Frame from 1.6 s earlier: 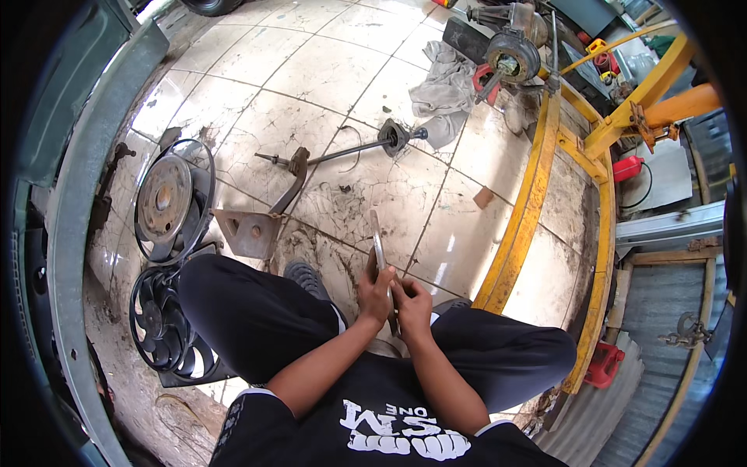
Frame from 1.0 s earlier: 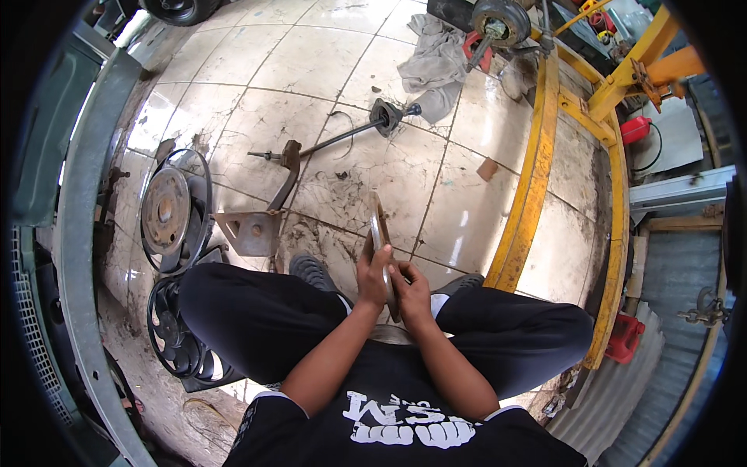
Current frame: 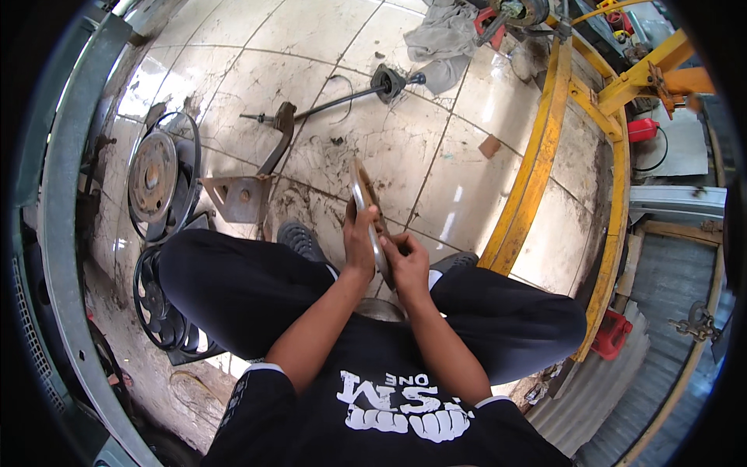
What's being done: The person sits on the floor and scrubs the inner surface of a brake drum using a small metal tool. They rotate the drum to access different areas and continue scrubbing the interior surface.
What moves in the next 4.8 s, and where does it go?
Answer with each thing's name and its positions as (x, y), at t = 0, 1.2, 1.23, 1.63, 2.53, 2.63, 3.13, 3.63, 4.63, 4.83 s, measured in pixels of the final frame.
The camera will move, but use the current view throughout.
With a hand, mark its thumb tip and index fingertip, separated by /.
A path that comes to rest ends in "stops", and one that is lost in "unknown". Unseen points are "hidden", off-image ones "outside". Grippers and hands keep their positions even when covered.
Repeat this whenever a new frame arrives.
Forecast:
left hand: (367, 207)/(375, 208) (370, 213)/(371, 202) (371, 214)/(371, 201) (384, 220)/(381, 201) (373, 218)/(383, 221) (372, 218)/(383, 221) (367, 208)/(380, 212) (363, 207)/(375, 211) (373, 220)/(372, 203) (381, 226)/(376, 206)

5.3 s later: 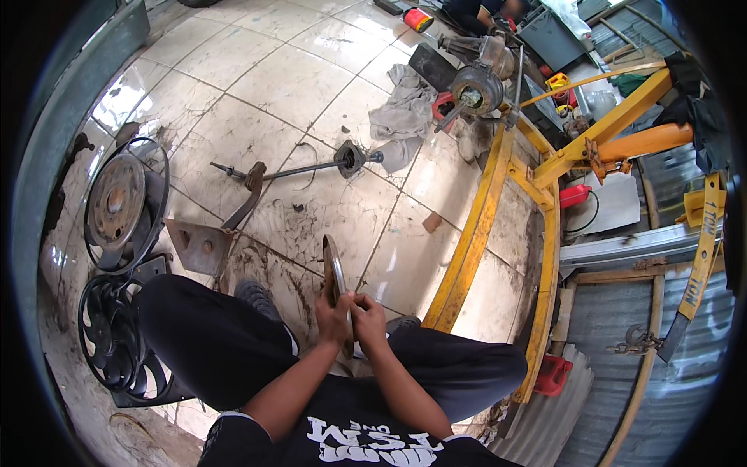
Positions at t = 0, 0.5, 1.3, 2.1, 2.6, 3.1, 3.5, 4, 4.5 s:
folded brown sandpaper piece: hidden hidden hidden hidden hidden hidden hidden (344, 319) (330, 301)
left hand: (348, 291)/(340, 276) (337, 288)/(332, 270) (341, 291)/(337, 276) (336, 278)/(336, 269) (336, 282)/(333, 268) (334, 279)/(335, 273) (333, 279)/(336, 275) (320, 272)/(330, 280) (314, 270)/(326, 277)
right hand: (347, 298)/(348, 307) (345, 313)/(347, 318) (343, 309)/(341, 310) (341, 307)/(341, 310) (337, 296)/(340, 298) (334, 295)/(337, 298) (335, 299)/(337, 305) (348, 294)/(342, 296) (331, 299)/(326, 302)

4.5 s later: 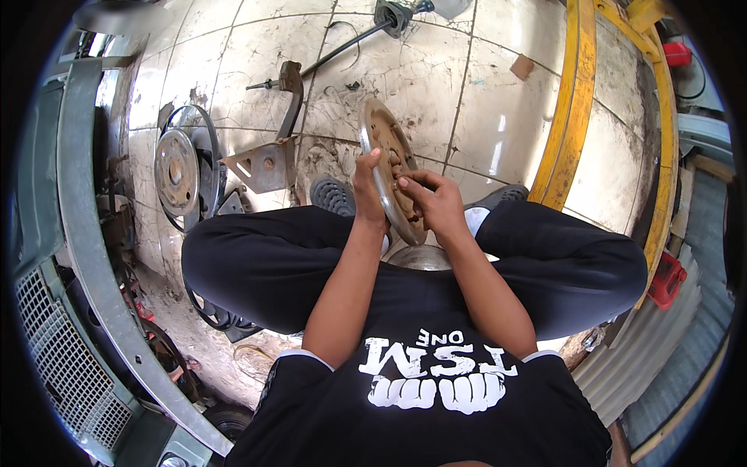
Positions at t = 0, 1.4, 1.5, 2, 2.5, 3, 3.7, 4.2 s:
rusty round metal brake plate: (392, 170) (400, 170) (399, 169) (395, 168) (403, 168) (410, 171) (405, 168) (402, 166)
folded brown sandpaper piece: (404, 181) (408, 180) (408, 174) (406, 172) hidden hidden (444, 183) (498, 193)
left hand: (371, 149)/(394, 154) (385, 143)/(400, 150) (384, 144)/(401, 149) (379, 143)/(396, 149) (396, 152)/(409, 157) (406, 155)/(416, 160) (394, 141)/(408, 148) (387, 138)/(399, 144)
right hand: (402, 179)/(401, 182) (408, 176)/(414, 177) (407, 175)/(413, 177) (405, 173)/(412, 177) (414, 178)/(420, 183) (421, 184)/(427, 188) (448, 167)/(446, 166) (511, 168)/(477, 157)

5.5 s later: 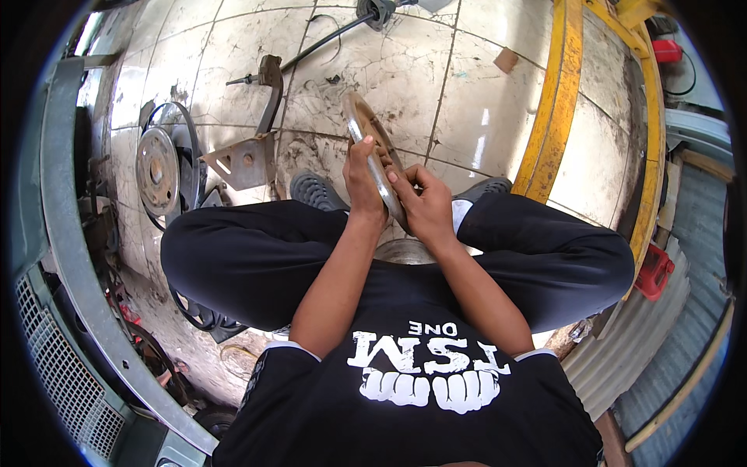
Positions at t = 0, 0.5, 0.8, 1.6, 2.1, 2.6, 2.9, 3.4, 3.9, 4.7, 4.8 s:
folded brown sandpaper piece: (393, 174) hidden hidden hidden hidden (402, 160) (385, 175) hidden hidden (388, 176) (387, 174)
right hand: (390, 174)/(400, 183) (387, 171)/(405, 188) (385, 173)/(402, 189) (382, 176)/(396, 188) (393, 192)/(412, 208) (405, 164)/(401, 152) (391, 181)/(386, 164) (392, 199)/(383, 177) (395, 198)/(384, 180) (390, 178)/(393, 170) (390, 182)/(393, 174)

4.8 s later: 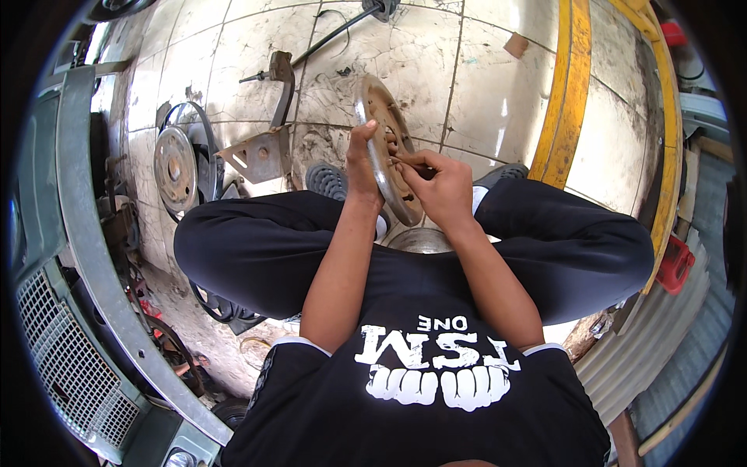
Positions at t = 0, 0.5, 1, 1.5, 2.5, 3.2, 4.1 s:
rusty round metal brake plate: (389, 148) (394, 147) (392, 148) (394, 147) (396, 148) (396, 147) (405, 148)
folded brown sandpaper piece: (399, 160) (403, 166) (406, 160) (409, 160) (408, 170) (422, 151) hidden
left hand: (368, 123)/(387, 125) (374, 122)/(393, 129) (379, 120)/(393, 127) (381, 123)/(396, 131) (387, 123)/(399, 132) (382, 124)/(399, 130) (397, 126)/(401, 119)
right hand: (401, 168)/(405, 160) (404, 174)/(407, 168) (407, 165)/(411, 162) (407, 163)/(407, 153) (408, 157)/(401, 162) (419, 141)/(415, 140) (410, 149)/(409, 141)

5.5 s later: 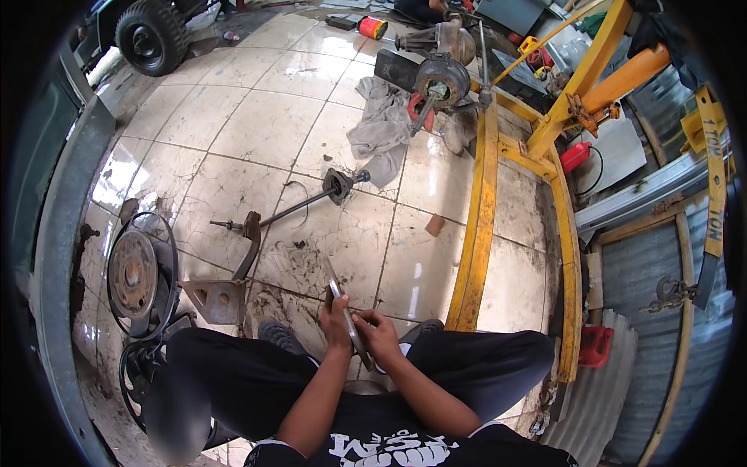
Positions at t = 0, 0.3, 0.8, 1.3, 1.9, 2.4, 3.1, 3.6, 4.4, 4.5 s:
folded brown sandpaper piece: hidden hidden hidden hidden hidden hidden (374, 321) (351, 323) stops
right hand: (353, 316)/(352, 320) (344, 317)/(346, 319) (345, 317)/(348, 319) (343, 314)/(345, 317) (348, 312)/(350, 317) (350, 322)/(351, 325) (374, 298)/(368, 304) (349, 325)/(350, 322) stops

